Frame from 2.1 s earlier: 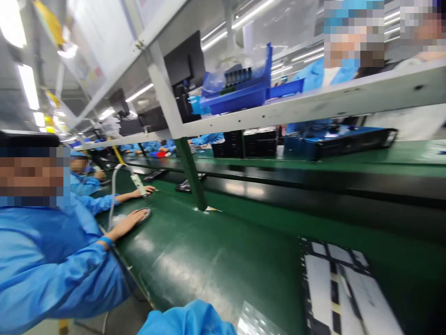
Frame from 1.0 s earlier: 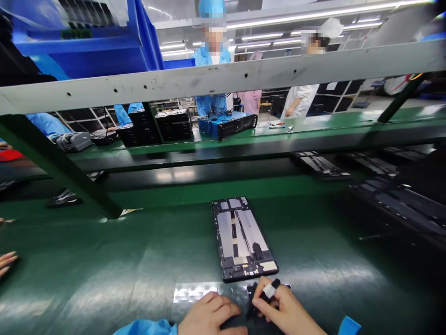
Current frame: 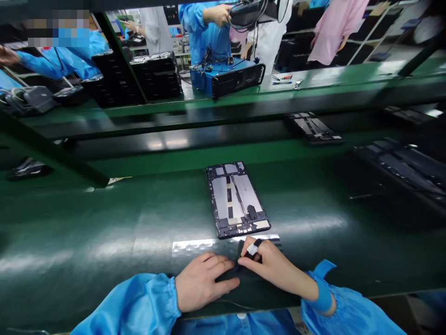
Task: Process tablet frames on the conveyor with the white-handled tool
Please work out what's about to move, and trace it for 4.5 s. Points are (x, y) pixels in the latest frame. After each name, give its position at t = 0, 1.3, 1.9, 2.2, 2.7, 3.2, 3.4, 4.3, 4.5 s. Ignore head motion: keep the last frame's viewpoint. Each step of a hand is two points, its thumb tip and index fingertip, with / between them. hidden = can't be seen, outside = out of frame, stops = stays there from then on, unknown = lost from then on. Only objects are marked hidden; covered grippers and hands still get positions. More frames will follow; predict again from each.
white-handled black tweezers: (252, 249) (238, 199) (234, 204) (232, 203) (232, 204) (232, 204) (232, 204) (256, 207) (255, 210)
left hand: (230, 288)/(240, 281) (215, 245)/(225, 237) (214, 245)/(223, 238) (214, 245)/(223, 238) (214, 245)/(223, 237) (214, 245)/(223, 238) (214, 245)/(222, 238) (214, 244)/(226, 236) (214, 244)/(226, 236)
right hand: (239, 258)/(243, 262) (223, 211)/(231, 212) (220, 218)/(227, 218) (218, 217)/(227, 218) (218, 218)/(226, 218) (219, 218)/(226, 219) (220, 218)/(227, 219) (242, 212)/(246, 217) (241, 216)/(244, 221)

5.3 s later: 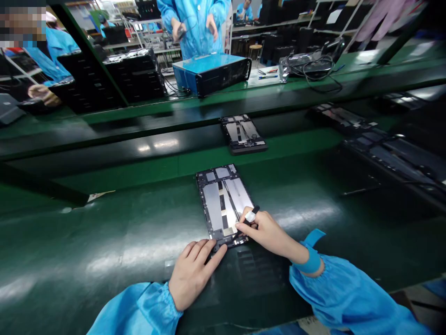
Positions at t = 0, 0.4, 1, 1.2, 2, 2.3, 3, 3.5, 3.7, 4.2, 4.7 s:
open tablet frame: (225, 204) (225, 204) (228, 208) (211, 207) (123, 138) stops
open tablet frame: (243, 133) (243, 133) (243, 133) (243, 133) (243, 133) (225, 138) (230, 210) (228, 206) stops
white-handled black tweezers: (250, 217) (249, 217) (260, 200) (237, 187) (242, 151) (244, 152) (273, 228) (248, 241) (236, 240) (237, 240) (233, 243)
left hand: (210, 259)/(225, 246) (215, 256)/(227, 244) (214, 254)/(221, 246) (221, 239)/(223, 225) (190, 167)/(195, 153) (197, 160)/(195, 151) (208, 245)/(208, 218) (217, 239)/(218, 239) (219, 240)/(219, 242) (219, 243)/(218, 248) (216, 248)/(218, 243)
right hand: (235, 224)/(240, 230) (235, 224)/(239, 230) (255, 191)/(255, 199) (231, 183)/(225, 187) (240, 150)/(239, 141) (239, 147)/(239, 143) (257, 233)/(253, 216) (235, 238)/(227, 232) (225, 237)/(216, 236) (226, 242)/(217, 236) (228, 239)/(215, 237)

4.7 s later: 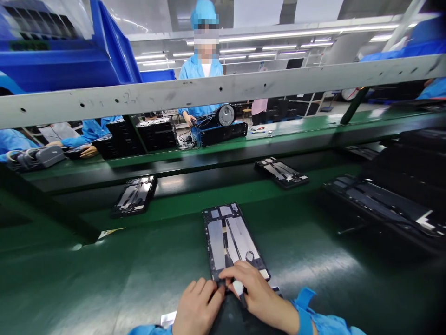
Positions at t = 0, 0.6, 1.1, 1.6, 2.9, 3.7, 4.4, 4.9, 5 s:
white-handled black tweezers: (238, 288) (239, 286) (261, 285) (265, 276) (271, 268) (271, 278) (249, 292) (250, 290) (257, 285)
left hand: (220, 294)/(223, 290) (216, 303)/(227, 291) (221, 301)/(227, 288) (222, 305)/(228, 290) (223, 293)/(222, 294) outside outside outside outside
right hand: (233, 283)/(219, 280) (232, 283)/(218, 277) (246, 279)/(234, 267) (245, 270)/(244, 277) (251, 264)/(252, 262) (254, 279)/(250, 281) (236, 305)/(241, 310) (236, 301)/(243, 309) (240, 291)/(248, 298)

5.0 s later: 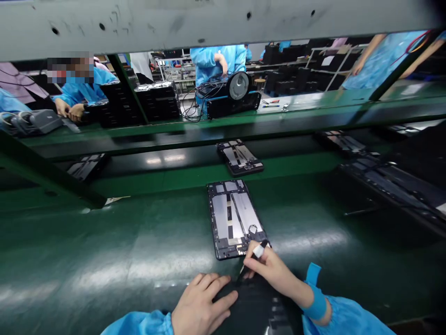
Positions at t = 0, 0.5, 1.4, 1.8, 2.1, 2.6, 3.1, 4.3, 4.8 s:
open tablet frame: (236, 218) (236, 218) (236, 218) (236, 218) (236, 218) (236, 218) (236, 218) (237, 206) (220, 155)
open tablet frame: (240, 156) (240, 156) (240, 156) (240, 156) (240, 156) (240, 156) (240, 156) (240, 156) (188, 159)
white-handled black tweezers: (257, 252) (242, 220) (238, 224) (238, 225) (238, 225) (257, 230) (255, 230) (278, 229) (248, 221)
left hand: (229, 307)/(237, 294) (218, 262)/(223, 258) (218, 264)/(223, 260) (218, 264)/(223, 260) (217, 266)/(227, 258) (216, 265)/(227, 257) (215, 265)/(228, 257) (237, 245)/(240, 233) (205, 160)/(201, 158)
right hand: (241, 256)/(247, 262) (227, 230)/(235, 233) (222, 233)/(231, 237) (223, 235)/(230, 237) (224, 235)/(230, 237) (242, 234)/(247, 242) (240, 235)/(246, 241) (259, 221)/(255, 223) (237, 221)/(235, 219)

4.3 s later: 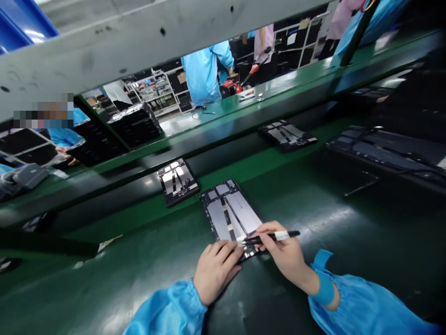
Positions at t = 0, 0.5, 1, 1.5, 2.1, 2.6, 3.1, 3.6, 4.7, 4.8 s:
open tablet frame: (232, 219) (205, 166) stops
open tablet frame: (178, 181) (171, 182) (166, 184) (215, 245) (233, 239) stops
white-handled black tweezers: (277, 236) (248, 231) (248, 224) (259, 218) (287, 250) (251, 280) (251, 279) (249, 282) (273, 287) (278, 281)
left hand: (242, 263)/(243, 247) (192, 175)/(187, 174) (154, 180)/(153, 189) (196, 248)/(194, 235) (221, 294)/(215, 265) (229, 284)/(235, 283) (232, 288)/(233, 293) (224, 307)/(234, 291) (228, 303)/(236, 287) (227, 303)/(236, 287)
right hand: (256, 233)/(253, 235) (236, 234)/(235, 233) (234, 227)/(233, 225) (251, 212)/(243, 206) (276, 268)/(266, 237) (239, 279)/(230, 276) (239, 280)/(232, 278) (241, 279)/(230, 277) (253, 283)/(254, 287) (257, 279)/(257, 283)

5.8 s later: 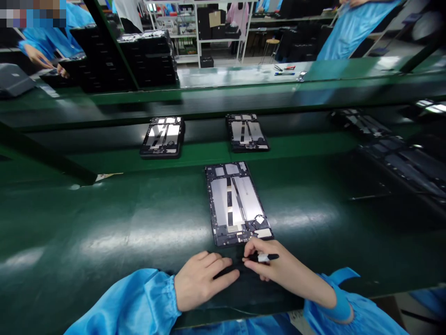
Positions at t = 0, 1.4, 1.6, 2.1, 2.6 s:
white-handled black tweezers: (262, 258) (250, 247) (262, 243) (238, 209) (237, 211)
left hand: (225, 275)/(237, 271) (227, 278)/(238, 273) (226, 277)/(239, 274) (216, 253)/(221, 247) (216, 252)/(221, 246)
right hand: (244, 260)/(246, 260) (236, 255)/(238, 258) (243, 247)/(245, 254) (222, 224)/(229, 224) (223, 224)/(228, 226)

